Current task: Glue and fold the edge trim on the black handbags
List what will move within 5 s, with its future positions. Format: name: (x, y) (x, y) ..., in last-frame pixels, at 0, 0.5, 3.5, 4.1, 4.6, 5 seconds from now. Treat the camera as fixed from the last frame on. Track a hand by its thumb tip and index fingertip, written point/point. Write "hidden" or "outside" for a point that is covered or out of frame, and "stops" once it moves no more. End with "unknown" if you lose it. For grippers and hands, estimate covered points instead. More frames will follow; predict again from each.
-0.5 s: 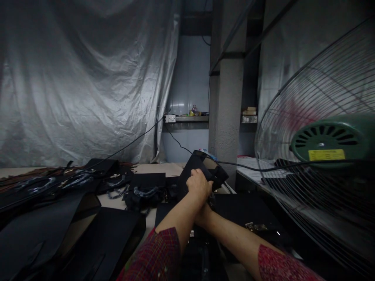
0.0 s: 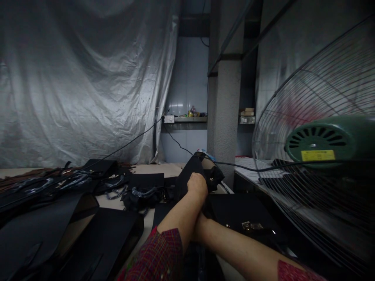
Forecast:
left hand: (202, 186)/(197, 177) (187, 197)/(186, 191) unknown

